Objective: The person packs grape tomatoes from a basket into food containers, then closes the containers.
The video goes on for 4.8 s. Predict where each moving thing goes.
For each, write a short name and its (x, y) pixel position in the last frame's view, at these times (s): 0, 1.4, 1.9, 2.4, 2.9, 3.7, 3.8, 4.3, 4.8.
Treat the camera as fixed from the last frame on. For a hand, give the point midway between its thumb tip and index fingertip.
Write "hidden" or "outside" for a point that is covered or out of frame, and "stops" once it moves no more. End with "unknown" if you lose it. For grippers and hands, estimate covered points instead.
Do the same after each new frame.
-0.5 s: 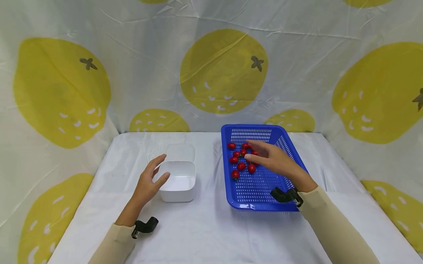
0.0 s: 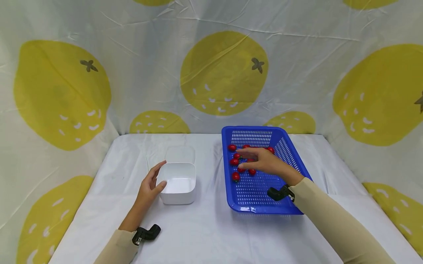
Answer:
right hand: (243, 160) (238, 176) (240, 178) (240, 181) (240, 183) (242, 185) (241, 184) (241, 180) (241, 172)

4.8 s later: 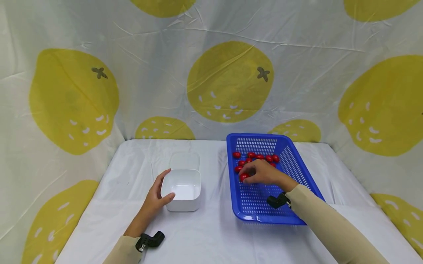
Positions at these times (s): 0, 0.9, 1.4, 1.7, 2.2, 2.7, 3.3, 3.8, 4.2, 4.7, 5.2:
red grape tomato: (243, 177) (239, 163) (225, 160) (219, 160) (210, 164) (206, 167) (204, 172) (200, 177) (197, 180) (180, 200) hidden
right hand: (246, 179) (241, 164) (228, 161) (222, 161) (213, 165) (208, 168) (206, 172) (202, 179) (202, 179) (202, 179) (207, 176)

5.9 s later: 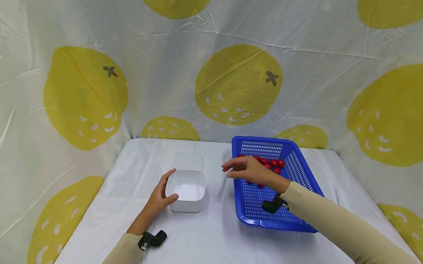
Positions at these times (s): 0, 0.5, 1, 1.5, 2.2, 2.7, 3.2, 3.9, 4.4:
right hand: (230, 172) (240, 170) (247, 169) (255, 171) (264, 176) (267, 180) (266, 183) (267, 188) (266, 189)

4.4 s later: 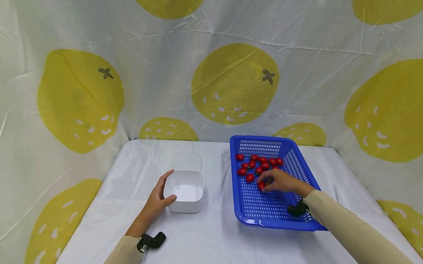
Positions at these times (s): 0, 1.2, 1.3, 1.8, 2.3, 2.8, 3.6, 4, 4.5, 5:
red grape tomato: (262, 186) (260, 180) (259, 179) (260, 178) (254, 174) (248, 170) (230, 168) (221, 170) (212, 172) (205, 172)
right hand: (265, 188) (263, 182) (263, 181) (262, 180) (258, 175) (251, 172) (234, 168) (226, 170) (217, 172) (210, 172)

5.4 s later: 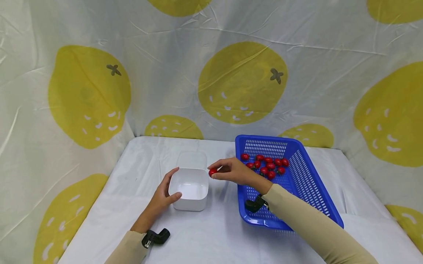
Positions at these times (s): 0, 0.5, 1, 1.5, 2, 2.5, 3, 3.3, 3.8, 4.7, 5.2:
red grape tomato: (213, 173) (209, 177) (215, 181) (200, 191) stops
right hand: (215, 173) (213, 178) (213, 179) (215, 178) (217, 177) (218, 175) (223, 172) (233, 169) (245, 166) (257, 169) (259, 175)

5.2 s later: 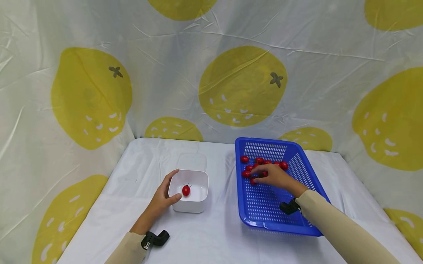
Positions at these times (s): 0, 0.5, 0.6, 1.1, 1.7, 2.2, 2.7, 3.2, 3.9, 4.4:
red grape tomato: (254, 181) (254, 182) (254, 181) (255, 183) (254, 181) (253, 177) (250, 169) (241, 165) (215, 166) (204, 173)
right hand: (257, 178) (257, 182) (257, 183) (258, 185) (257, 183) (255, 180) (253, 170) (243, 166) (219, 167) (208, 175)

